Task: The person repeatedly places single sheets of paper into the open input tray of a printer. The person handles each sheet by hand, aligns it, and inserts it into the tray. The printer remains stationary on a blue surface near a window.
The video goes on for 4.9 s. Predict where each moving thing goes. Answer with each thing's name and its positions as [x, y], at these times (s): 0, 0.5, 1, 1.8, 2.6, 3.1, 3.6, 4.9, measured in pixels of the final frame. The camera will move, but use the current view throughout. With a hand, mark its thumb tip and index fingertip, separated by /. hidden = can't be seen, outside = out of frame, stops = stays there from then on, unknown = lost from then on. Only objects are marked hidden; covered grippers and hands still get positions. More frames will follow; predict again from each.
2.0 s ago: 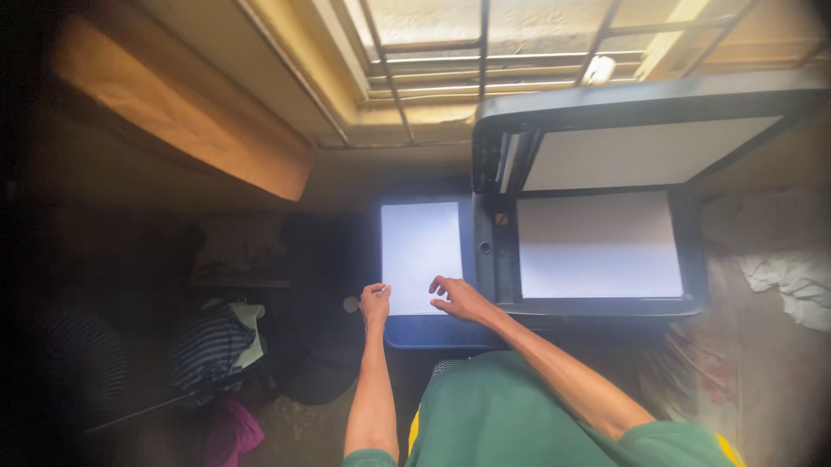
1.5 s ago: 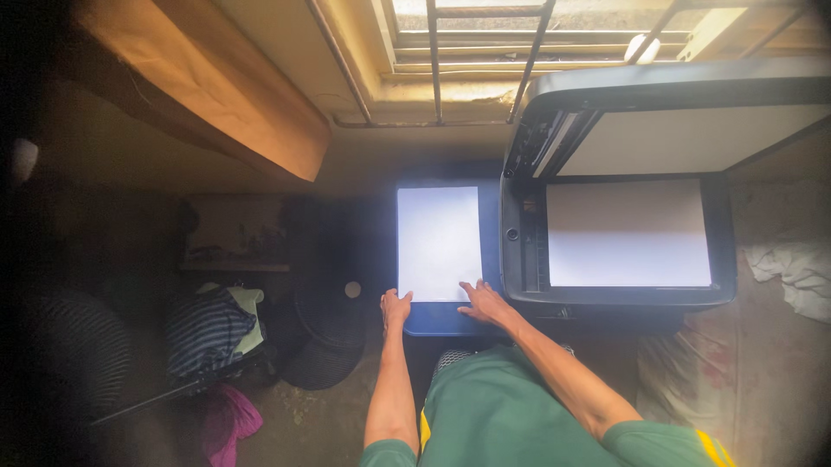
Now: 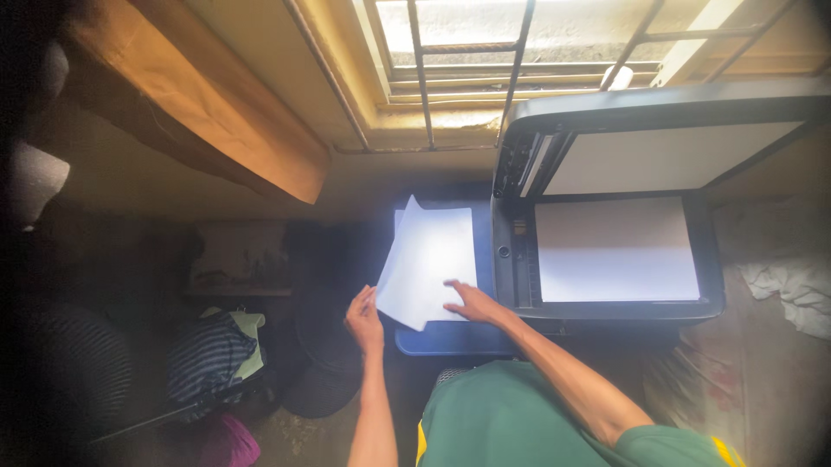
white paper sheet: [422, 265] [419, 281] [571, 263] [602, 258] [599, 256] [604, 256] [616, 264] [588, 263]
stack of white paper: [615, 249] [615, 249] [615, 249] [615, 249] [615, 249] [590, 258] [598, 265] [575, 264]
left hand: [373, 298]/[373, 288] [360, 266]/[364, 260] [522, 260]/[514, 252] [555, 257]/[542, 240] [552, 257]/[539, 243] [553, 257]/[541, 244] [571, 248]/[557, 238] [548, 251]/[530, 239]
right hand: [445, 306]/[446, 281] [477, 265]/[474, 256] [637, 235]/[633, 239] [671, 245]/[693, 233] [665, 234]/[684, 233] [660, 231]/[682, 222] [703, 252]/[695, 246] [648, 244]/[664, 229]

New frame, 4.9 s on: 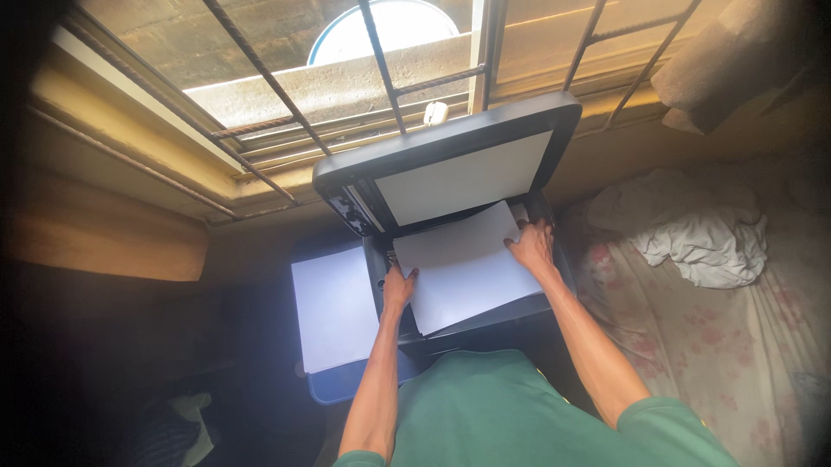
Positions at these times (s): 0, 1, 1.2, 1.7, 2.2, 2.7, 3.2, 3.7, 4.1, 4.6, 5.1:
stack of white paper: [467, 269] [468, 269] [468, 262] [482, 236] [478, 237] [475, 240] [478, 260] stops
left hand: [416, 270]/[402, 261] [416, 268]/[401, 258] [410, 262]/[399, 252] [421, 250]/[418, 247] [420, 254]/[417, 252] [415, 262]/[411, 258] [431, 293]/[419, 280] [426, 292]/[407, 283] [420, 289]/[406, 283] [378, 291]/[373, 288] [312, 342]/[296, 340]
right hand: [506, 242]/[519, 223] [501, 248]/[506, 242] [513, 248]/[512, 240] [527, 233]/[531, 225] [518, 238]/[523, 231] [514, 244]/[519, 230] [521, 259]/[525, 249] [518, 258]/[540, 235] [520, 256]/[539, 237] [447, 264]/[450, 246] [347, 347]/[342, 329]

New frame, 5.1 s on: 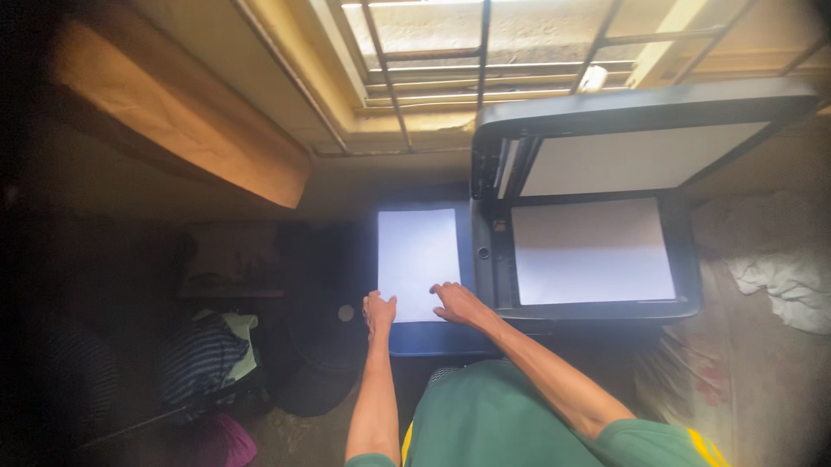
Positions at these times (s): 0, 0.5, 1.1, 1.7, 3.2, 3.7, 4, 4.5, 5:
white paper sheet: [419, 265] [419, 265] [416, 262] [418, 244] [587, 256] [596, 252] stops
left hand: [395, 295]/[377, 290] [392, 304]/[379, 299] [371, 291]/[369, 287] [358, 259]/[347, 243] [533, 241]/[525, 243] [423, 272]/[418, 274] [399, 297]/[376, 297] [397, 305]/[376, 301] [383, 305]/[376, 303]
right hand: [437, 309]/[434, 290] [439, 335]/[426, 298] [434, 314]/[429, 281] [480, 235]/[477, 228] [659, 249]/[687, 250] [483, 284]/[480, 279] [436, 325]/[429, 298] [437, 336]/[427, 296] [431, 327]/[425, 289]

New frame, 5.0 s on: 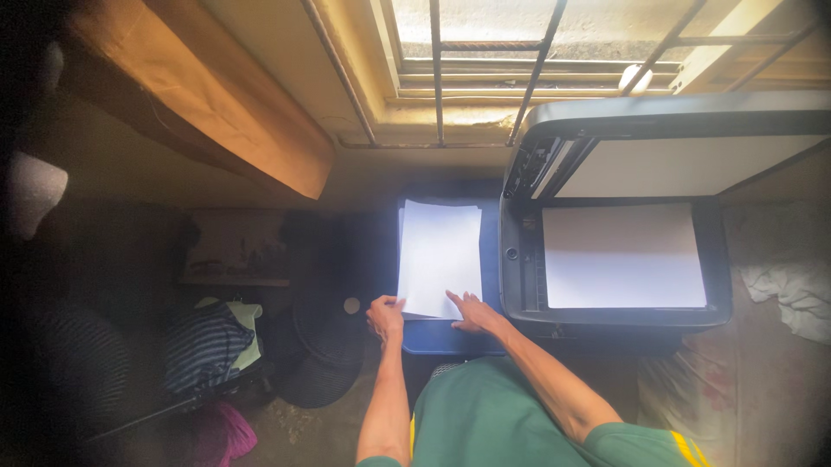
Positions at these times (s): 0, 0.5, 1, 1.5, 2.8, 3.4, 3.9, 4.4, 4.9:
white paper sheet: [439, 259] [429, 265] [452, 249] [602, 261] [626, 254] stops
white paper sheet: hidden hidden [446, 271] [446, 271] [446, 271] [446, 271] [435, 257] [419, 246] [422, 264]
left hand: [402, 303]/[395, 301] [384, 291]/[383, 280] [394, 254]/[384, 241] [537, 257]/[525, 256] [555, 249]/[542, 253] [410, 296]/[404, 295] [403, 293]/[392, 294] [377, 262]/[379, 256] [422, 253]/[427, 245]
right hand: [451, 326]/[446, 287] [460, 272]/[460, 242] [516, 229]/[511, 222] [667, 239]/[668, 238] [699, 241]/[708, 235] [464, 302]/[461, 296] [458, 328]/[448, 298] [452, 249]/[451, 204] [495, 250]/[485, 199]

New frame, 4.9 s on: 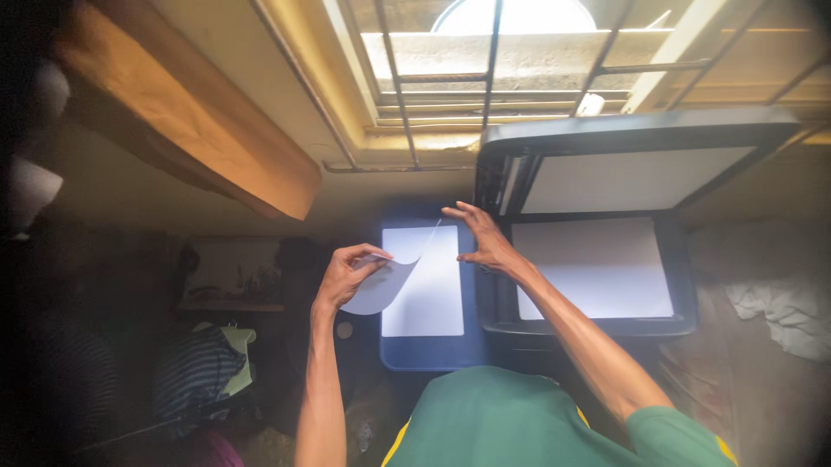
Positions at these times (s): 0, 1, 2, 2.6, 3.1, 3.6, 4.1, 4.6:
white paper sheet: [387, 276] [584, 282] [583, 281] [604, 270] stops
left hand: [383, 265]/[389, 258] [531, 262]/[517, 246] [533, 257]/[519, 248] [450, 279]/[449, 277] [399, 318]/[378, 312] [395, 317]/[381, 310] [398, 319]/[379, 309] [398, 325]/[379, 313]
right hand: [459, 264]/[448, 216] [659, 249]/[669, 240] [660, 248]/[672, 241] [514, 284]/[511, 278] [435, 323]/[437, 293] [424, 330]/[427, 290] [422, 343]/[423, 300] [441, 309]/[460, 282]

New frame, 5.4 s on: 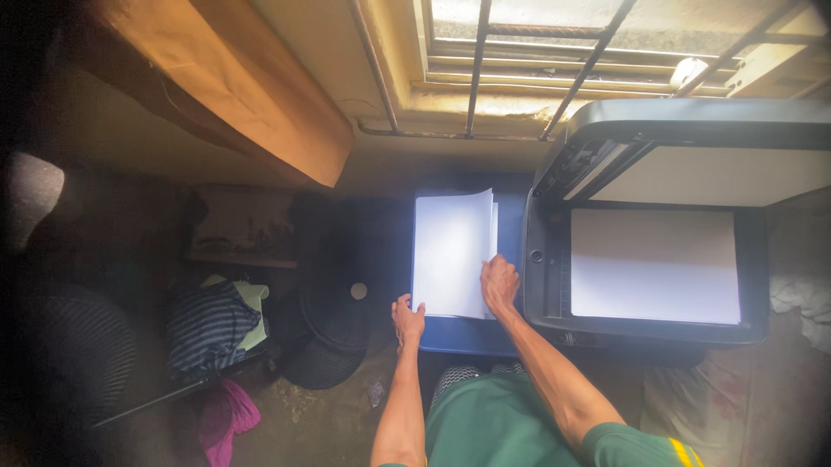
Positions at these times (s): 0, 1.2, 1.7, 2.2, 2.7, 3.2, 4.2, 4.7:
white paper sheet: [453, 256] [599, 289] [662, 282] [661, 279] hidden hidden hidden hidden
stack of white paper: [654, 266] [654, 266] [654, 266] [654, 266] [656, 277] [700, 264] [688, 250] [685, 255]
left hand: [424, 305]/[407, 295] [538, 246]/[527, 242] [590, 275]/[578, 266] [596, 277]/[581, 262] [594, 276]/[578, 261] [635, 259]/[630, 249] [608, 256]/[605, 247] [604, 260]/[588, 238]
right hand: [484, 263]/[491, 267] [697, 283]/[693, 280] [750, 257]/[752, 253] [739, 265]/[747, 270] [716, 266]/[738, 257] [785, 276]/[777, 270] [758, 274]/[756, 263] [771, 276]/[762, 265]

